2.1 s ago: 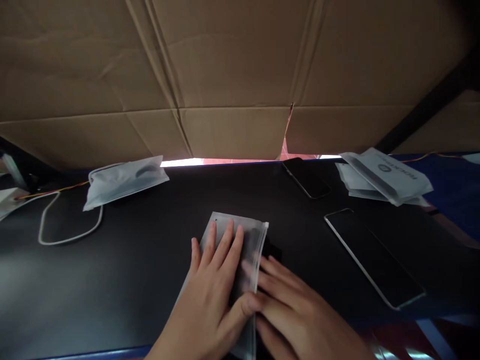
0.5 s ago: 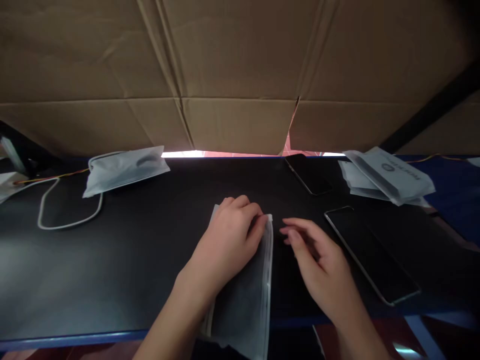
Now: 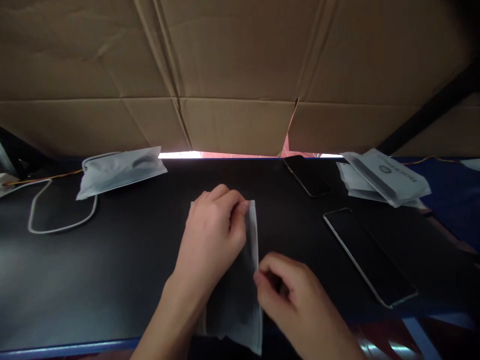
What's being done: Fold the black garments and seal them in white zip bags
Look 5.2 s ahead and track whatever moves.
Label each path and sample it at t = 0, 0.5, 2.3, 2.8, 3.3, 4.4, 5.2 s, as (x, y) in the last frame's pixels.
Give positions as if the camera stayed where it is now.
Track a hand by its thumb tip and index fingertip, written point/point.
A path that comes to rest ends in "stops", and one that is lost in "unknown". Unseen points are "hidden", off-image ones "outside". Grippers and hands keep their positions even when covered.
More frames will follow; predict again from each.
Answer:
translucent white zip bag: (231, 280) (224, 257) (113, 261) hidden hidden (234, 243) (222, 243)
black garment: (231, 285) (225, 259) (115, 261) hidden hidden (237, 236) (226, 239)
left hand: (241, 205)/(245, 220) (244, 255)/(236, 213) (254, 264)/(251, 228) unknown
right hand: (259, 278)/(268, 298) (260, 292)/(247, 288) (268, 267)/(258, 236) (267, 266)/(257, 238) (269, 267)/(258, 239) (263, 300)/(252, 302) (264, 267)/(264, 282)

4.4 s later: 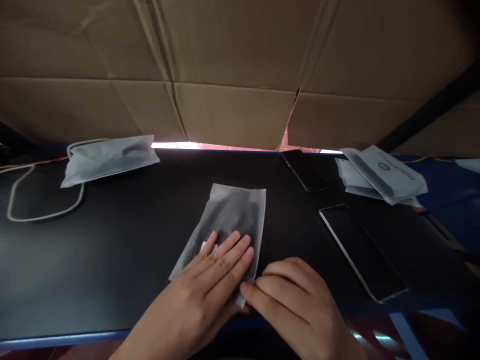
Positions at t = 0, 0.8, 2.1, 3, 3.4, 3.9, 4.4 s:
translucent white zip bag: (225, 235) (212, 235) (233, 263) (127, 226) stops
black garment: (229, 228) (217, 231) (237, 264) (267, 257) (269, 253) (225, 253) (232, 259)
left hand: (239, 293)/(259, 254) (223, 282)/(251, 265) (231, 273)/(232, 227) (229, 267)/(238, 248) (261, 255)/(258, 269) unknown
right hand: (254, 294)/(242, 296) (256, 260)/(255, 275) (246, 255)/(241, 257) (300, 235)/(291, 226) (290, 249)/(285, 247) (292, 249)/(290, 253) (318, 230)/(312, 242)

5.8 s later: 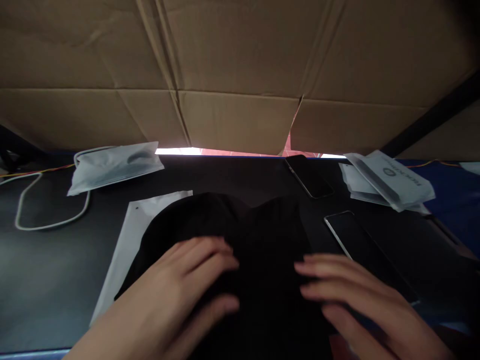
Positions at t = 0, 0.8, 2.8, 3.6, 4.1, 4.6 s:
black garment: (244, 265) (248, 268) (234, 266) (231, 266) (229, 267) (270, 266)
left hand: (228, 298)/(235, 267) (226, 239)/(228, 210) (197, 301)/(223, 293) (237, 258)/(245, 222) (166, 235)/(160, 241) (260, 252)/(268, 235)
right hand: (318, 313)/(296, 294) (278, 223)/(270, 202) (321, 309)/(313, 303) (279, 264)/(275, 230) (286, 264)/(284, 230) (290, 265)/(285, 233)

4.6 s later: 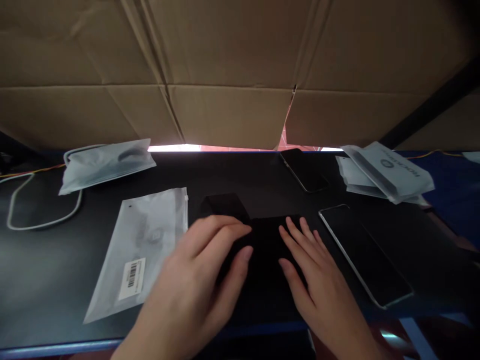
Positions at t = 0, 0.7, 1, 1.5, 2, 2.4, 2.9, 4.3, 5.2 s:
translucent white zip bag: (143, 250) (143, 250) (143, 250) (143, 250) (146, 247) (191, 255) (191, 249) (206, 251) (182, 271)
black garment: (259, 262) (251, 261) (258, 262) (278, 256) (277, 255) (277, 255) (277, 255) (263, 255) (253, 262)
left hand: (248, 248)/(258, 231) (203, 238)/(194, 251) (214, 236)/(211, 244) (317, 278)/(302, 231) (179, 241)/(171, 246) (202, 260)/(210, 263) (157, 238)/(162, 249) (226, 253)/(233, 270) (220, 314)/(225, 226)
right hand: (282, 261)/(278, 229) (304, 260)/(296, 231) (316, 258)/(304, 233) (343, 262)/(324, 235) (308, 266)/(296, 244) (230, 283)/(211, 272) (231, 278)/(218, 287) (243, 265)/(236, 259) (215, 290)/(200, 261)

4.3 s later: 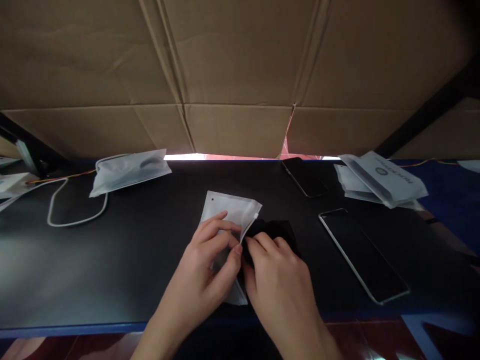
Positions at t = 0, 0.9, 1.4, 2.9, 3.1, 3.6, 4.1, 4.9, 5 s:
translucent white zip bag: (223, 235) (209, 246) (196, 268) (200, 229) (200, 224) (207, 218) (203, 227) (195, 262) (193, 266)
black garment: (266, 250) (258, 255) (236, 263) (231, 255) (225, 256) (221, 257) (228, 251) (224, 264) (227, 267)
left hand: (235, 244)/(241, 259) (232, 291)/(234, 222) (214, 255)/(221, 218) (203, 265)/(221, 226) (196, 266)/(217, 223) (194, 257)/(213, 222) (211, 259)/(222, 231) (206, 245)/(222, 218) (215, 248)/(225, 215)
right hand: (249, 259)/(242, 253) (224, 279)/(212, 255) (238, 280)/(220, 259) (231, 258)/(224, 253) (238, 247)/(228, 242) (226, 259)/(218, 245) (220, 263)/(214, 251) (225, 288)/(208, 275) (243, 270)/(233, 248)

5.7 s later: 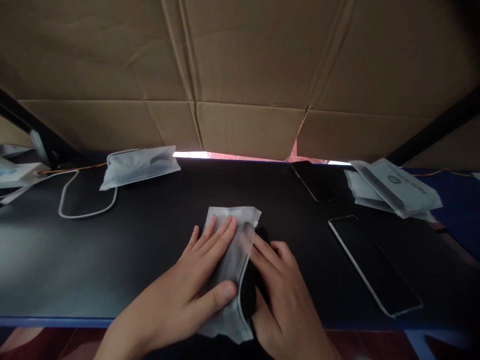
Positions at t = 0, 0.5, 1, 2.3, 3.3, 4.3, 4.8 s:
translucent white zip bag: (223, 272) (208, 294) (214, 285) (241, 271) (243, 281) (235, 282) (225, 263)
black garment: (241, 278) (229, 294) (221, 292) hidden (244, 284) (238, 285) (231, 263)
left hand: (237, 289)/(238, 227) (242, 234)/(253, 219) (255, 221)/(257, 226) (269, 338)/(270, 239) (266, 321)/(263, 234) (256, 208)/(251, 217) (241, 272)/(240, 229)
right hand: (241, 279)/(232, 243) (246, 304)/(224, 267) (246, 309)/(205, 291) unknown

